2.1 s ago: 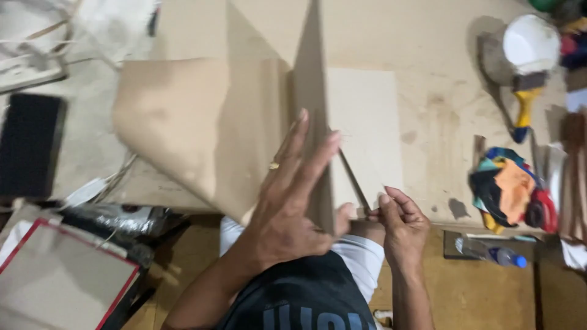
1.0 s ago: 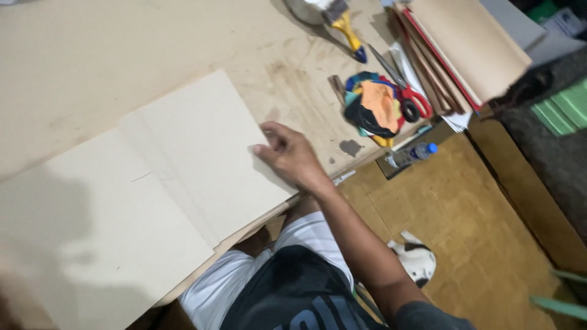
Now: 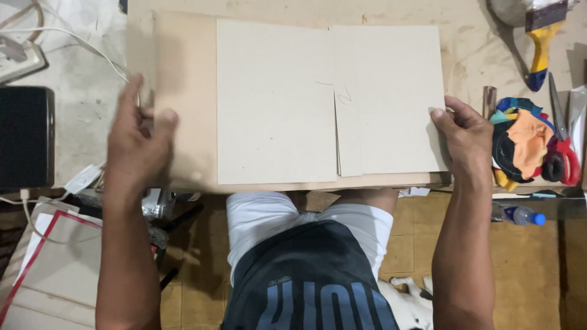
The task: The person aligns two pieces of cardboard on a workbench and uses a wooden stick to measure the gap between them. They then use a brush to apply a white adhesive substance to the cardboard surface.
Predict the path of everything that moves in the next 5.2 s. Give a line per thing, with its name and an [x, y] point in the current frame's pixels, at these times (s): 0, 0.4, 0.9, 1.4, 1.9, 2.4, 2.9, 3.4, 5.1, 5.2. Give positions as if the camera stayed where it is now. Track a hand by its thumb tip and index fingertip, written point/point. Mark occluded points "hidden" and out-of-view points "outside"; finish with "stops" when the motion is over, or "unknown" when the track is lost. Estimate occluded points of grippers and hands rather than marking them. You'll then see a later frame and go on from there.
pale cardboard panel: [275, 103] [275, 103] [278, 111] [267, 102] [270, 104] [270, 104] [264, 100] [258, 105] stops
pale cardboard panel: [391, 100] [397, 105] [402, 107] [392, 112] [390, 111] [390, 108] [380, 102] [379, 110] [489, 85] [397, 117]
narrow cardboard strip: [347, 101] [347, 101] [347, 101] [347, 101] [352, 99] [240, 82] [239, 102] [208, 104] stops
brown paper sheet: [298, 105] [306, 112] [311, 103] stops
left hand: [171, 117]/[143, 78] [182, 132]/[157, 103] [342, 148]/[341, 123] [327, 146]/[328, 121] [360, 133]/[348, 85] [238, 113]/[240, 109] [237, 135]/[210, 118] [217, 124]/[191, 96] [205, 113]/[187, 95] [208, 115]/[187, 94]
right hand: [434, 110]/[442, 99] [446, 117]/[452, 101] [452, 116]/[460, 100] [445, 123]/[455, 110] [444, 122]/[454, 110] [444, 119]/[448, 109] [431, 114]/[436, 104] [428, 118]/[432, 110] [456, 206]/[446, 194] [324, 233]/[323, 218]

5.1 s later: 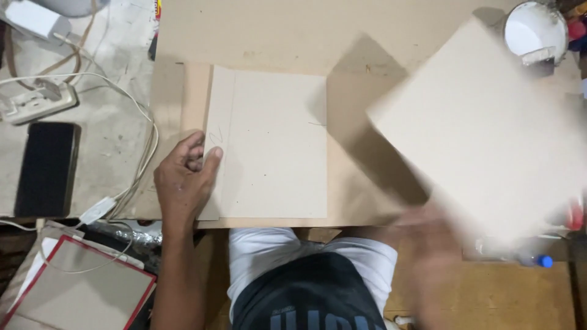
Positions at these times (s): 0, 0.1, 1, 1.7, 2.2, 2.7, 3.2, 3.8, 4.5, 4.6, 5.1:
pale cardboard panel: [269, 145] [270, 143] [275, 145] [275, 135] [274, 139] [281, 147] [279, 146] [288, 139] stops
pale cardboard panel: [486, 133] [400, 157] [394, 154] [381, 137] [379, 138] [367, 153] [366, 150] [376, 144] [374, 147] [373, 144] [377, 148]
narrow cardboard strip: [218, 139] [221, 138] [231, 137] [230, 132] [231, 137] [238, 137] stops
brown paper sheet: [335, 151] [335, 151] [335, 151] [335, 151] [335, 151] [335, 151] [335, 151] [335, 151] [324, 151] [320, 144] [308, 146]
left hand: [218, 149]/[202, 132] [221, 151]/[203, 131] [248, 173]/[212, 122] [246, 168]/[224, 132] [247, 169]/[213, 120] [246, 161]/[224, 155] [245, 156]/[221, 137] [216, 159]/[173, 157] [226, 160]/[201, 137] [224, 157]/[198, 136] [220, 159]/[189, 126]
right hand: [459, 248]/[449, 236] [328, 270]/[327, 254] [425, 186]/[450, 170] [413, 170]/[436, 156] [412, 171]/[433, 161] [414, 178]/[426, 165] [422, 176]/[427, 163] [462, 218]/[453, 217] [407, 163]/[444, 143] [406, 164]/[444, 139] [431, 153]/[442, 140]

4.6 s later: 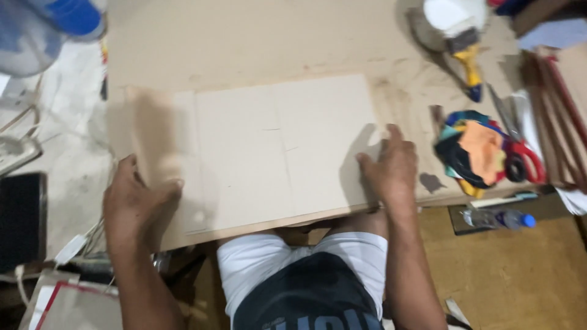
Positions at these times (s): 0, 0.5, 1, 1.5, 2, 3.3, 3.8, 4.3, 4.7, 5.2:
pale cardboard panel: [238, 154] [238, 154] [238, 154] [238, 154] [238, 154] [238, 154] [238, 154] [238, 154] [258, 142] [271, 135]
pale cardboard panel: [327, 144] [334, 146] [348, 135] [336, 140] [345, 133] [345, 133] [345, 133] [345, 133] [345, 133] [343, 128]
narrow cardboard strip: [188, 160] [188, 160] [188, 160] [194, 154] [159, 180] [176, 153] stops
brown paper sheet: [257, 154] [254, 157] [267, 150] [286, 135] stops
bundle of colorful cloth scraps: [472, 150] [472, 150] [472, 150] [472, 150] [477, 144] [487, 134] stops
gray utility knife: outside outside outside outside outside outside [274, 16] [274, 4] outside outside
left hand: [175, 182]/[150, 167] [175, 184]/[143, 159] [188, 172]/[146, 144] [200, 175]/[179, 160] [152, 184]/[134, 176] [228, 15]/outside [248, 25]/[258, 9] unknown
right hand: [360, 156]/[390, 126] [384, 142]/[392, 128] [395, 132]/[405, 120] [394, 138]/[397, 130] [459, 155]/[499, 139] [433, 148]/[430, 148] [431, 145]/[430, 143] [381, 133]/[378, 130] [419, 132]/[420, 123] [309, 133]/[318, 108]

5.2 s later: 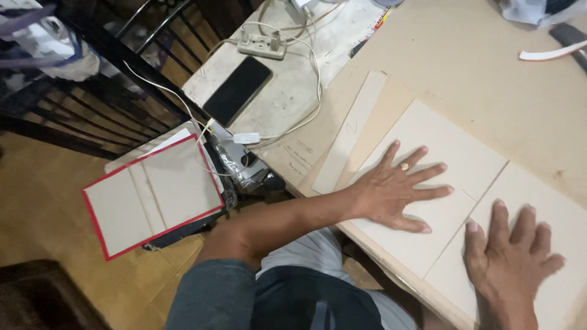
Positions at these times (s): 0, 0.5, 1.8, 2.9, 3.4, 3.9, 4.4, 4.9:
pale cardboard panel: [429, 188] [395, 179] [408, 176] stops
pale cardboard panel: [523, 252] [502, 248] stops
left hand: [427, 231]/[452, 188] [425, 229]/[445, 179] [405, 202]/[397, 170] [427, 271]/[440, 255] [431, 273]/[444, 266] [428, 272]/[445, 264] [433, 270]/[444, 259] [422, 270]/[440, 250]
right hand: [476, 222]/[498, 203] [441, 207]/[458, 187] [515, 275]/[541, 274] [515, 276]/[549, 278] outside unknown

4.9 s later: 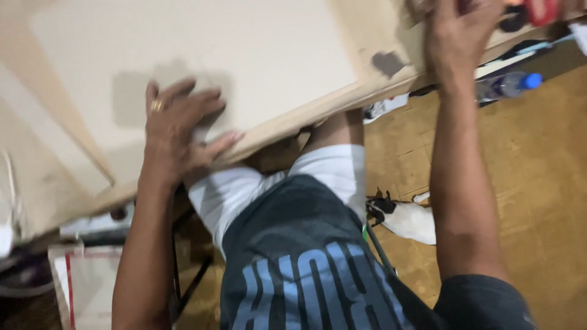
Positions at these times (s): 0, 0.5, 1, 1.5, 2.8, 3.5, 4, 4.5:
bundle of colorful cloth scraps: [477, 5] outside outside outside stops
left hand: [237, 137]/[220, 110] [232, 130]/[210, 103] [242, 138]/[222, 109] [235, 145]/[224, 115] [226, 139]/[215, 122] [230, 141]/[220, 122] [227, 140]/[217, 119] [227, 141]/[216, 119]
right hand: outside/[439, 16] outside/[451, 24] outside outside outside outside outside outside

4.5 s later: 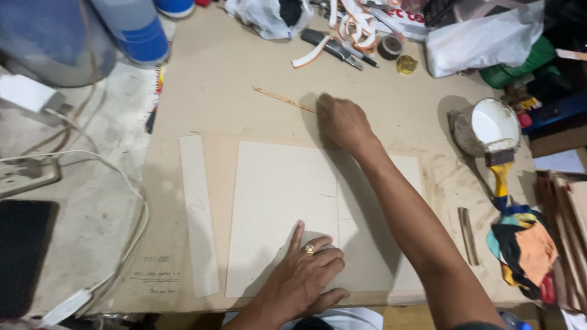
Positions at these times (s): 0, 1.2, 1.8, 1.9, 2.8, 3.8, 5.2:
pale cardboard panel: [284, 220] [289, 216] [287, 216] [289, 216] [318, 222] [269, 213] [285, 210]
pale cardboard panel: [381, 222] [381, 222] [377, 215] [378, 216] [396, 219] [373, 213] [381, 208]
thin wooden stick: [292, 102] [371, 154] [414, 176] [413, 176] [401, 185] [405, 195] [440, 203]
left hand: [346, 294]/[338, 268] [284, 235]/[235, 189] [275, 237]/[239, 196] [276, 237]/[240, 198] [302, 250]/[257, 193] [218, 232]/[212, 205] [249, 233]/[231, 206]
right hand: [324, 110]/[320, 99] [388, 187]/[381, 167] [414, 207]/[421, 197] [412, 208]/[420, 198] [415, 207]/[416, 206] [408, 208]/[410, 200] [430, 206]/[427, 199]

